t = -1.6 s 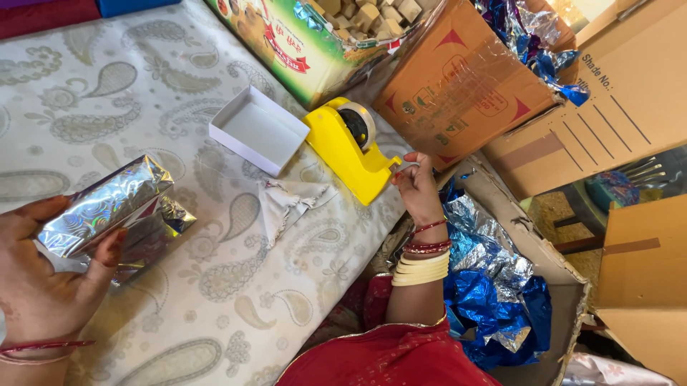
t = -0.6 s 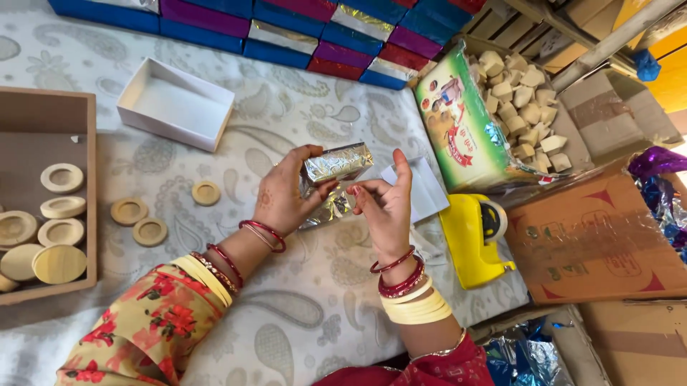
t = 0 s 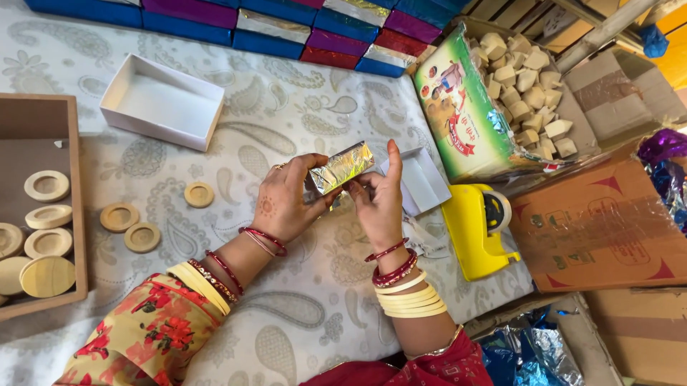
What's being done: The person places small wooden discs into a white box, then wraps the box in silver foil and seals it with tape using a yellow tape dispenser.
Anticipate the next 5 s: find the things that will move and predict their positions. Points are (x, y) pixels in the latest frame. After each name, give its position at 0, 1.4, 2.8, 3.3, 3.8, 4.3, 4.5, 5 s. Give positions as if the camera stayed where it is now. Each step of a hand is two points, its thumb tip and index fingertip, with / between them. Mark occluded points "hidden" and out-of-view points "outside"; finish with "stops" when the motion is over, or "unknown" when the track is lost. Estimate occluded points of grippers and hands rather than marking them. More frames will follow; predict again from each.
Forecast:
silver foil-wrapped box: (342, 170) (321, 202) (339, 196) (335, 202) (337, 201) (330, 209) (342, 208) (334, 207)
left hand: (336, 197)/(321, 160) (280, 167)/(281, 152) (327, 207)/(319, 181) (317, 197)/(313, 187) (318, 199)/(308, 186) (309, 195)/(315, 181) (307, 189)/(309, 180) (296, 190)/(309, 174)
right hand: (351, 184)/(394, 142) (371, 183)/(357, 168) (359, 201)/(349, 187) (410, 188)/(384, 178) (347, 208)/(340, 181) (341, 213)/(336, 198) (382, 211)/(370, 181) (367, 203)/(364, 190)

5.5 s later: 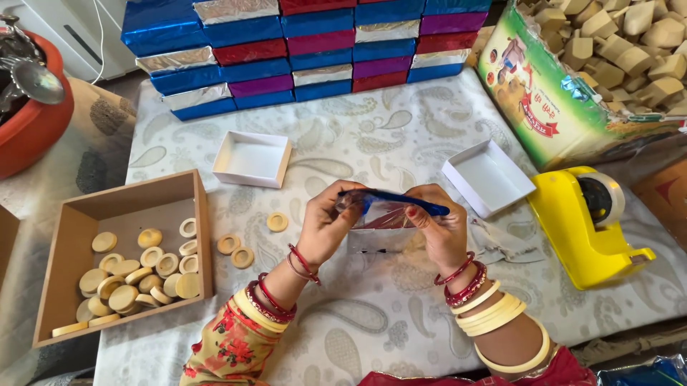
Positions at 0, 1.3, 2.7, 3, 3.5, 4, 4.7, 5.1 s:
silver foil-wrapped box: (384, 218) (385, 214) (373, 207) (373, 213) (376, 231) (361, 229) (370, 231) (370, 211)
left hand: (356, 200)/(369, 193) (385, 226)/(360, 178) (367, 214)/(358, 186) (372, 220)/(354, 179) (365, 230)/(376, 206) (363, 233)/(355, 213) (366, 221)/(361, 211) (313, 177)/(327, 168)
right hand: (411, 211)/(408, 207) (398, 205)/(400, 201) (392, 210)/(390, 211) (388, 219)/(377, 204) (368, 246)/(357, 223) (374, 236)/(363, 216) (371, 238)/(361, 224) (388, 216)/(380, 206)

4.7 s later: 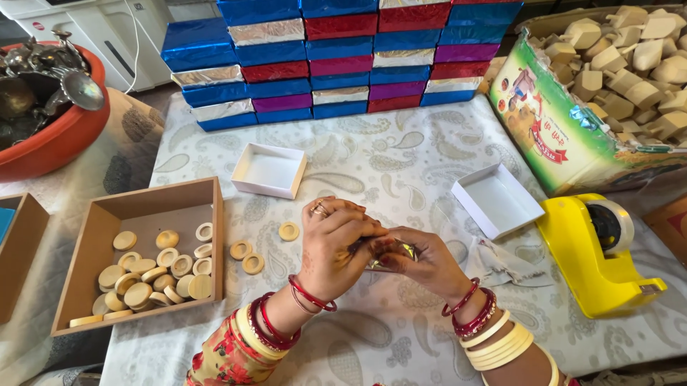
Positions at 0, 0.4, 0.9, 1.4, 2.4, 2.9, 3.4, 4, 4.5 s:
silver foil-wrapped box: (384, 252) (384, 233) (399, 233) (393, 224) (393, 230) (402, 242) (403, 236) (394, 233) (395, 235)
left hand: (383, 241)/(379, 231) (333, 195)/(346, 188) (363, 225)/(386, 209) (382, 235)/(388, 213) (389, 240)/(379, 206) (402, 267)/(392, 210) (386, 256)/(382, 202) (379, 235)/(370, 197) (380, 232)/(365, 195)
right hand: (385, 260)/(375, 245) (401, 239)/(394, 229) (420, 240)/(409, 230) (411, 238)/(412, 224) (436, 234)/(426, 190) (409, 246)/(423, 239) (408, 250)/(423, 240) (411, 257)/(417, 248) (412, 259)/(417, 253)

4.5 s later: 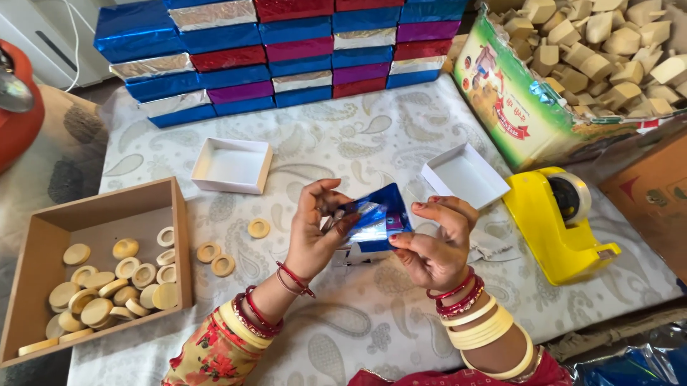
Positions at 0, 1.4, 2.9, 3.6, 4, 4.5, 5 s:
silver foil-wrapped box: (370, 222) (357, 208) (364, 224) (368, 222) (362, 223) stops
left hand: (355, 220)/(337, 182) (366, 231)/(331, 179) (357, 233)/(342, 188) stops
right hand: (389, 245)/(393, 239) (362, 261)/(366, 221) (394, 222)/(373, 202) (415, 195)/(393, 190) (390, 217)/(366, 206) (404, 217)/(388, 209) (392, 228)/(371, 212)

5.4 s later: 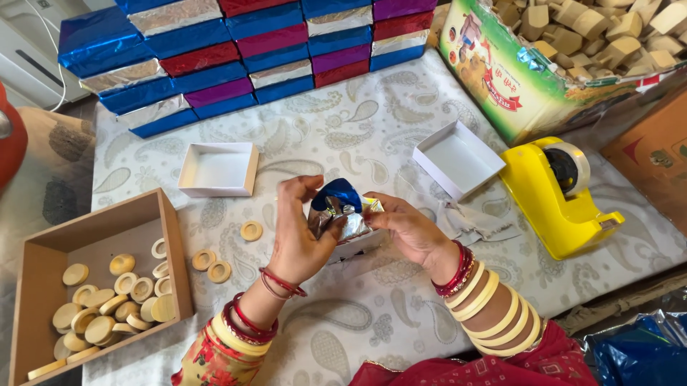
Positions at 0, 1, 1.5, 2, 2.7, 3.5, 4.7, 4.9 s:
silver foil-wrapped box: (346, 218) (340, 219) (336, 216) (335, 214) (335, 217) (343, 221) (339, 234) (338, 234)
left hand: (338, 222)/(317, 180) (337, 219)/(295, 156) (291, 234)/(310, 196) (321, 234)/(323, 205) (333, 229)/(331, 211) (334, 236)/(331, 215) (336, 241)/(332, 226) (333, 244)/(329, 224)
right hand: (371, 221)/(355, 204) (367, 222)/(350, 207) (366, 219)/(352, 205) (363, 216)/(348, 198) (357, 222)/(349, 202) (389, 217)/(354, 198) (361, 235)/(355, 227) (358, 229)/(352, 221)

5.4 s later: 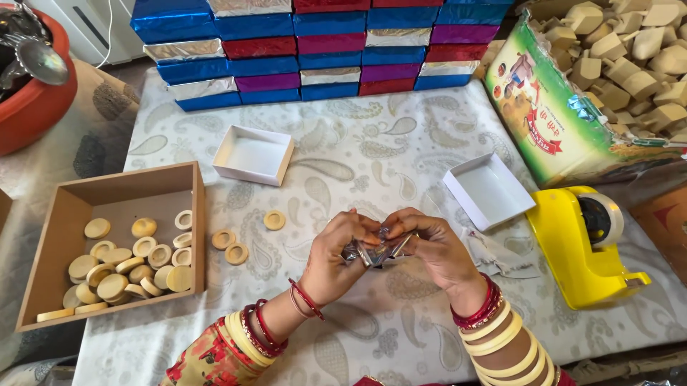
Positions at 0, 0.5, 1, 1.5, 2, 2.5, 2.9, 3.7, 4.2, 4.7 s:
silver foil-wrapped box: (378, 250) (386, 256) (385, 244) (383, 241) (384, 231) (381, 230) (374, 224) (377, 234) (373, 228) (363, 227)
piece of clear tape: hidden hidden hidden hidden hidden hidden hidden hidden (656, 293) (657, 307)
left hand: (369, 250)/(370, 236) (375, 269)/(376, 253) (365, 257)/(370, 252) (370, 260)/(381, 266) (375, 256)/(346, 229) (373, 249)/(367, 213) (368, 243)/(350, 202) (369, 253)/(363, 214) (368, 249)/(361, 212) (359, 248)/(350, 215)
right hand: (399, 242)/(393, 236) (402, 251)/(394, 243) (395, 253)/(388, 224) (403, 254)/(394, 217) (392, 245)/(394, 209) (406, 250)/(416, 192) (620, 242)/(641, 233) (635, 268)/(640, 268) (647, 293)/(673, 284) (642, 312)/outside

